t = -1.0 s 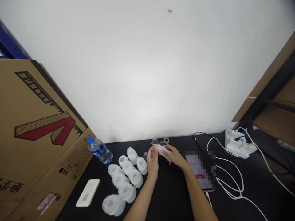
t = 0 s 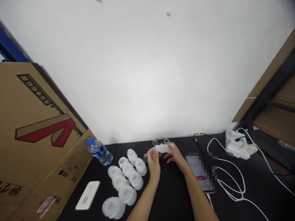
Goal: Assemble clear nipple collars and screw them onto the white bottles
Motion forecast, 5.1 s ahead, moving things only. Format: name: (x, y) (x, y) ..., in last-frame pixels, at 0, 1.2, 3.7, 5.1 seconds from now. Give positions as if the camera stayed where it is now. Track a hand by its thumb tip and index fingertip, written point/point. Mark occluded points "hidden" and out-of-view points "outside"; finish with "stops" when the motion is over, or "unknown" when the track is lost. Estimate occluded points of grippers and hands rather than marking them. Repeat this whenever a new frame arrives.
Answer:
white baby bottle: (165, 149) (166, 148) (157, 166) (164, 163)
clear nipple collar: (156, 149) (156, 149) (155, 151) (165, 148)
clear dome cap: (146, 157) (146, 157) hidden (165, 145)
left hand: (156, 150)/(155, 150) (157, 150)/(157, 149) (154, 153)/(161, 156) (162, 152)/(163, 150)

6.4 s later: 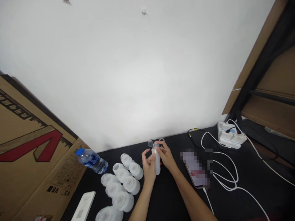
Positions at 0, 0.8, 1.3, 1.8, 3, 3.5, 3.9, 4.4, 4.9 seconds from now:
white baby bottle: (157, 163) (160, 163) (156, 164) (158, 155) (162, 145) (149, 155) (146, 158) (143, 162) (143, 162)
clear nipple collar: (155, 149) (159, 150) (153, 154) (159, 144) (165, 141) (149, 150) (145, 153) (141, 157) (141, 157)
clear dome cap: (155, 147) (159, 148) (152, 152) (159, 142) (165, 140) (148, 148) (145, 151) (140, 155) (140, 155)
left hand: (155, 153)/(150, 150) (156, 155)/(152, 149) (148, 156)/(150, 150) (161, 154)/(157, 150) (165, 164)/(168, 166) (169, 168)/(171, 173) (168, 168)/(170, 172) (167, 162)/(168, 163) (167, 161)/(167, 164)
right hand: (156, 147)/(155, 143) (156, 153)/(158, 152) (153, 155)/(155, 153) (161, 142)/(159, 142) (161, 143)/(164, 141) (149, 158)/(151, 149) unknown

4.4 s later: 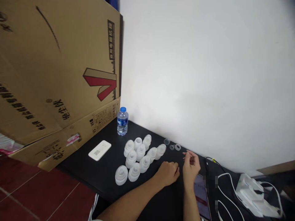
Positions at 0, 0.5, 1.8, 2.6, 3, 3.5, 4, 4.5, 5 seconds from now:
clear collar ring: (177, 147) (178, 146) hidden (173, 155) (177, 160) (174, 162) (172, 157) (175, 155) (175, 155)
clear silicone nipple: (172, 147) (172, 147) hidden (176, 154) (178, 159) (176, 161) (181, 156) (177, 155) (177, 154)
left hand: (178, 169)/(177, 170) (178, 168)/(176, 170) (173, 161)/(177, 161) (179, 159)/(177, 152) (181, 161)/(179, 160) (181, 163)/(180, 159) (179, 156)/(175, 157) (177, 156)/(174, 153) (179, 158)/(175, 152)
right hand: (188, 152)/(187, 151) (179, 145)/(178, 142) (184, 155)/(181, 157) (180, 157)/(178, 154) (180, 159)/(179, 157) (179, 158)/(178, 157) (185, 155)/(185, 154) (181, 155)/(180, 154) (181, 155)/(180, 153)

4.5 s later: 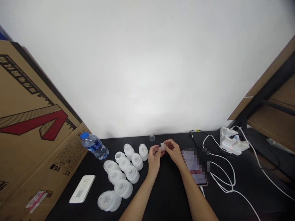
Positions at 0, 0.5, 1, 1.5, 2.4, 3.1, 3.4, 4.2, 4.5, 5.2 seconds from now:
white baby bottle: (120, 158) (120, 158) (120, 158) (120, 158) (120, 158) (120, 158) (120, 158) (120, 158) (121, 158) (139, 133)
left hand: (161, 148)/(159, 146) (163, 148)/(160, 145) (163, 149)/(160, 144) (163, 150)/(160, 146) (163, 149)/(162, 147) (161, 147)/(165, 154) (161, 147)/(164, 154) unknown
right hand: (164, 145)/(164, 144) (164, 145)/(163, 144) (166, 145)/(163, 139) (165, 146)/(163, 146) (164, 144)/(164, 147) (163, 144)/(162, 147) (163, 144)/(162, 147) (143, 146)/(142, 144) (116, 153)/(118, 150) (129, 133)/(132, 126)

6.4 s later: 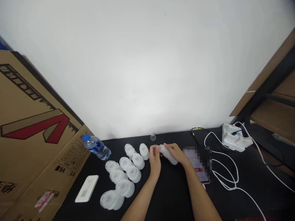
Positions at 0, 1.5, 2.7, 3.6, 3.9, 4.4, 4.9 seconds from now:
left hand: (157, 146)/(159, 148) (156, 145)/(157, 141) (156, 146)/(156, 143) (159, 146)/(156, 142) (159, 146)/(156, 142) (162, 147)/(161, 142) (163, 147)/(164, 143)
right hand: (164, 143)/(165, 155) (162, 143)/(159, 146) (162, 143)/(159, 146) (164, 142)/(161, 147) (163, 142)/(160, 145) (165, 140)/(162, 146) (168, 140)/(163, 146)

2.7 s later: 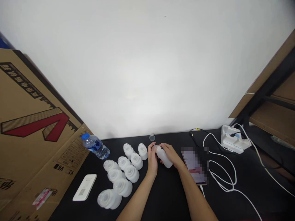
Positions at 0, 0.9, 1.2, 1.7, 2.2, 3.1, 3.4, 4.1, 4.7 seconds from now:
clear collar ring: (157, 149) (157, 148) (158, 148) (158, 146) (159, 146) (157, 146) (156, 147) (152, 141) hidden
clear silicone nipple: (155, 146) (155, 146) (155, 145) (155, 143) (156, 143) (154, 144) (154, 145) (151, 137) hidden
white baby bottle: (165, 158) (164, 158) (164, 155) (163, 154) (165, 154) (161, 153) (161, 155) (155, 152) hidden
clear dome cap: (152, 138) (152, 138) (152, 138) (152, 138) (152, 138) (152, 138) (152, 138) (152, 138) (164, 142)
left hand: (155, 146)/(155, 143) (158, 146)/(155, 142) (158, 146)/(155, 143) (160, 147)/(159, 143) (161, 147)/(163, 144) (158, 146)/(161, 144) (158, 146)/(161, 145) (153, 150)/(154, 143) unknown
right hand: (160, 143)/(157, 146) (162, 142)/(159, 147) (162, 142)/(159, 146) (163, 141)/(160, 146) (166, 140)/(162, 146) (163, 142)/(160, 145) (162, 143)/(159, 146) (155, 141)/(154, 137) (164, 140)/(166, 140)

